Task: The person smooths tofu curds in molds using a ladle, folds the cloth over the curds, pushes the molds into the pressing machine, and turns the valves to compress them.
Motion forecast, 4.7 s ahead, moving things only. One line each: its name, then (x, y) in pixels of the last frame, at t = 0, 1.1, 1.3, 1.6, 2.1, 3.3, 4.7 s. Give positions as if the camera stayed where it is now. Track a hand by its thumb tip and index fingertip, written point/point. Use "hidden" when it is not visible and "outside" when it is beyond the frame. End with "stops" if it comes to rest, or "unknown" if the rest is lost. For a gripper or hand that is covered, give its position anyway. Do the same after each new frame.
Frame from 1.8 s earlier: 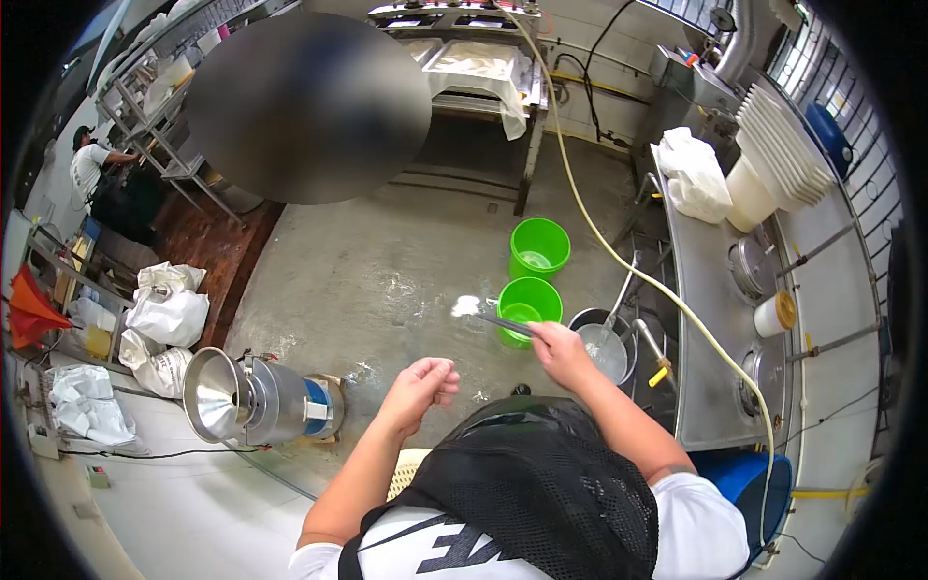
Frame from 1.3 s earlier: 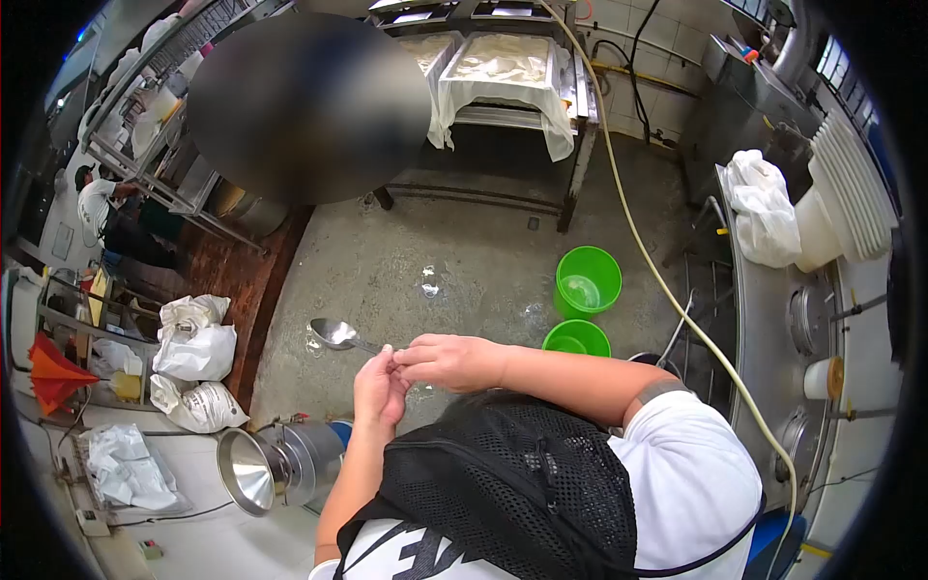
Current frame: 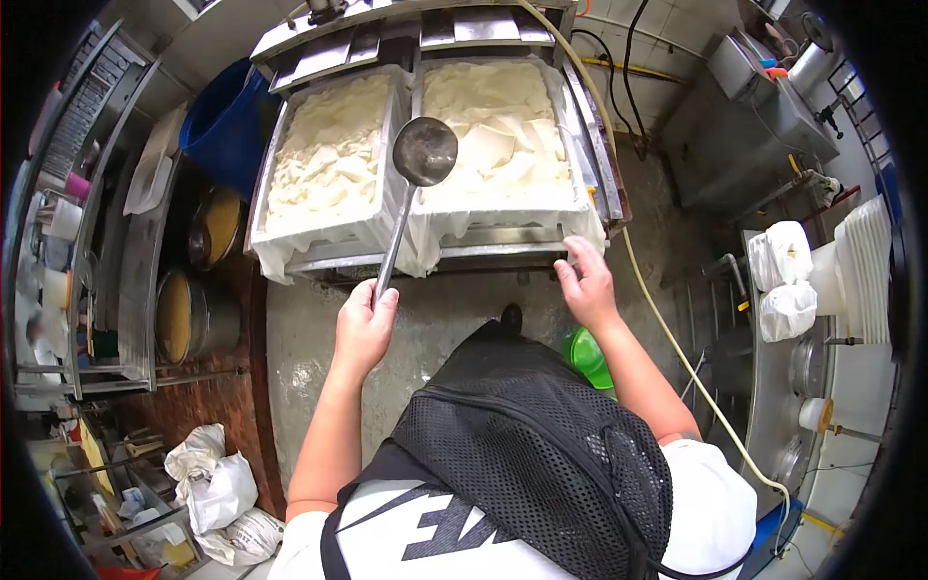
steel ladle: (405, 207) (430, 87) (434, 74) (448, 83) (447, 128) (272, 133) (477, 72)
left hand: (389, 291)/(387, 289) (412, 125)/(408, 130) (422, 108)/(417, 116) (421, 113)/(417, 120) (396, 156)/(403, 166) (273, 174)/(270, 177) (455, 98)/(451, 105)
right hand: (561, 264)/(569, 244) (574, 180)/(590, 173) stops

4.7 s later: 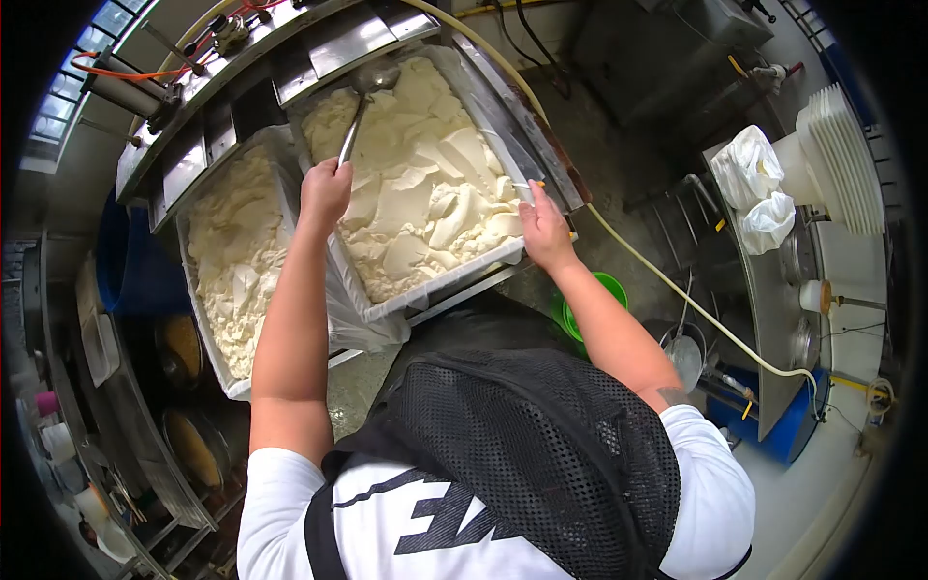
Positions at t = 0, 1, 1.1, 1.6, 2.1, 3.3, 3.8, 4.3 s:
steel ladle: (357, 117) (390, 237) (363, 256) (346, 188) (348, 271) (316, 199) (291, 152) (296, 185)
left hand: (345, 166)/(343, 170) (315, 291)/(322, 270) (282, 314)/(289, 294) (307, 266)/(306, 250) (281, 341)/(282, 320) (297, 285)/(291, 273) (285, 212)/(273, 200) (255, 253)/(257, 243)

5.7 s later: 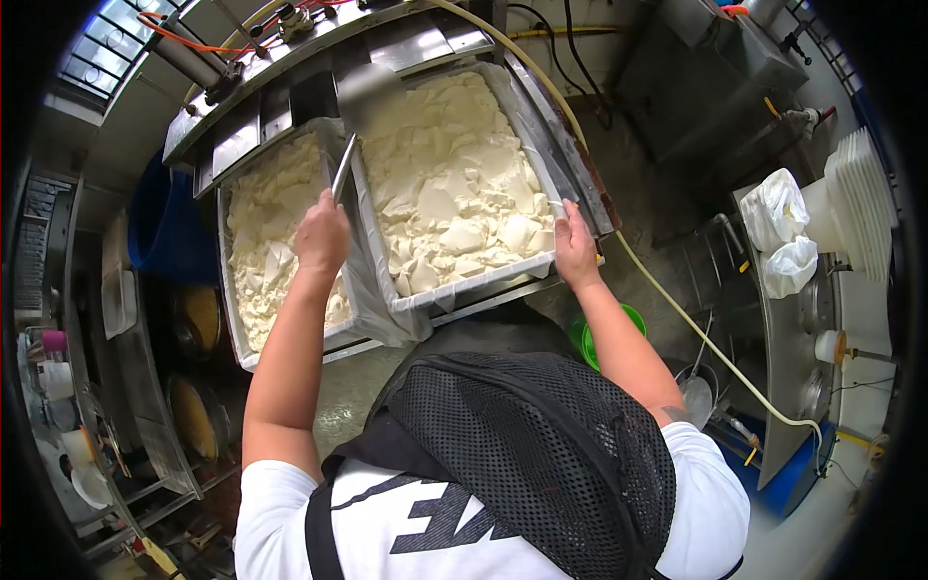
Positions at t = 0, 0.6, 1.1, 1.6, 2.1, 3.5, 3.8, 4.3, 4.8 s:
steel ladle: (351, 144) (388, 166) (405, 139) (375, 142) (388, 195) (421, 177) (438, 219) (332, 214) (213, 305)
left hand: (336, 207)/(329, 194) (362, 232)/(369, 241) (398, 172)/(404, 184) (378, 193)/(384, 200) (351, 257)/(356, 253) (383, 240)/(387, 239) (377, 276)/(380, 265) (307, 309)/(303, 292) (247, 370)/(239, 359)
right hand: (560, 219)/(567, 200) (558, 219)/(567, 201) (559, 219)/(567, 201) (558, 219)/(567, 201) (557, 219)/(566, 202) (559, 219)/(568, 201) (558, 218)/(567, 201) (557, 220)/(567, 201) (473, 223)/(472, 196)

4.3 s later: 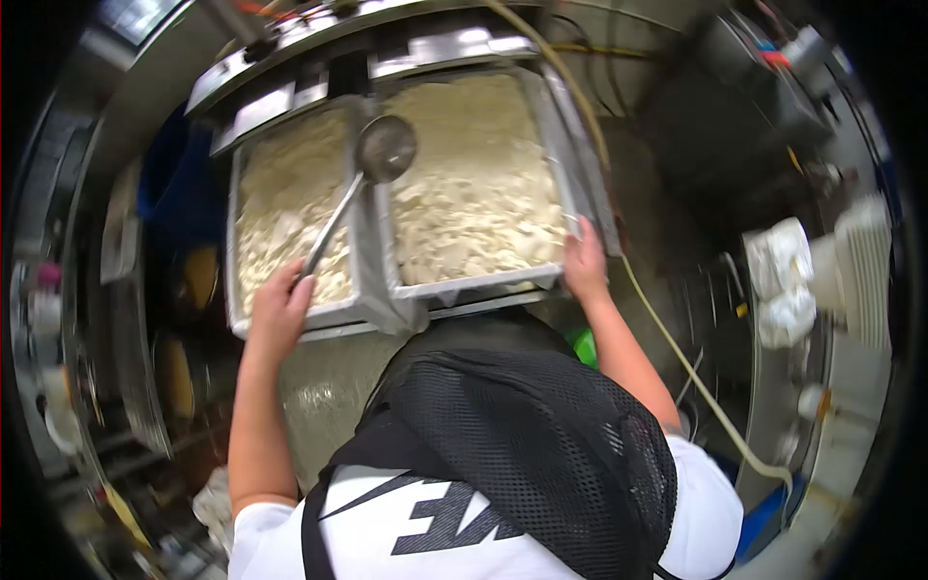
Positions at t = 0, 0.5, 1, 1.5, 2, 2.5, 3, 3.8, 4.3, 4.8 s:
steel ladle: (352, 191) (217, 263) (207, 235) (220, 202) (196, 279) (196, 253) (241, 270) (223, 212) (249, 195) (210, 202)
left hand: (312, 282)/(310, 264) (240, 333)/(234, 322) (210, 276)/(215, 273) (210, 243)/(217, 239) (159, 323)/(163, 310) (171, 304)/(175, 291) (203, 312)/(211, 301) (212, 258)/(220, 252) (239, 230)/(243, 237) (204, 239)/(211, 239)
right hand: (570, 234)/(582, 217) (490, 224)/(493, 197) (333, 281)/(362, 247) (336, 278)/(357, 243) stops

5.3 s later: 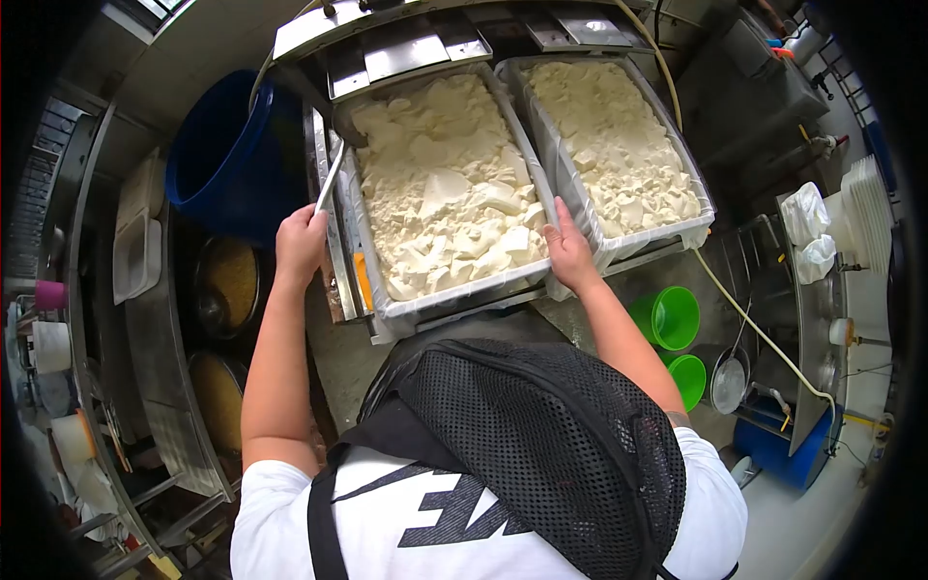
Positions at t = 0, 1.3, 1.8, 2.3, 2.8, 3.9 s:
steel ladle: (338, 157) (359, 141) (343, 203) (348, 215) (393, 117) (427, 202)
left hand: (321, 212)/(324, 211) (347, 184)/(347, 183) (297, 268)/(298, 256) (288, 278)/(290, 262) (385, 158)/(384, 163) (369, 262)/(373, 252)

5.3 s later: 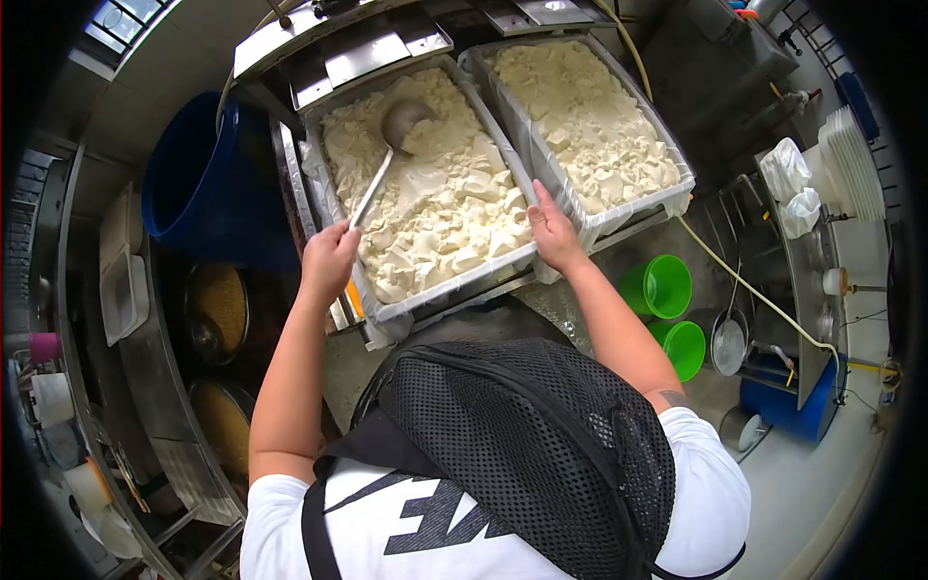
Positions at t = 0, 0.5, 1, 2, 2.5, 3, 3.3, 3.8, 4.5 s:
steel ladle: (384, 165) (371, 221) (389, 198) (476, 138) (661, 149) (653, 147) stops
left hand: (352, 229)/(353, 230) (317, 282)/(319, 272) (349, 252)/(357, 253) (466, 266)/(456, 241) (362, 308)/(348, 305) (349, 260)/(360, 271) stops
right hand: (531, 208)/(537, 184) (531, 207)/(537, 181) (531, 207)/(537, 184) (507, 219)/(499, 182) (673, 192)/(673, 181) (519, 183)/(521, 170) stops

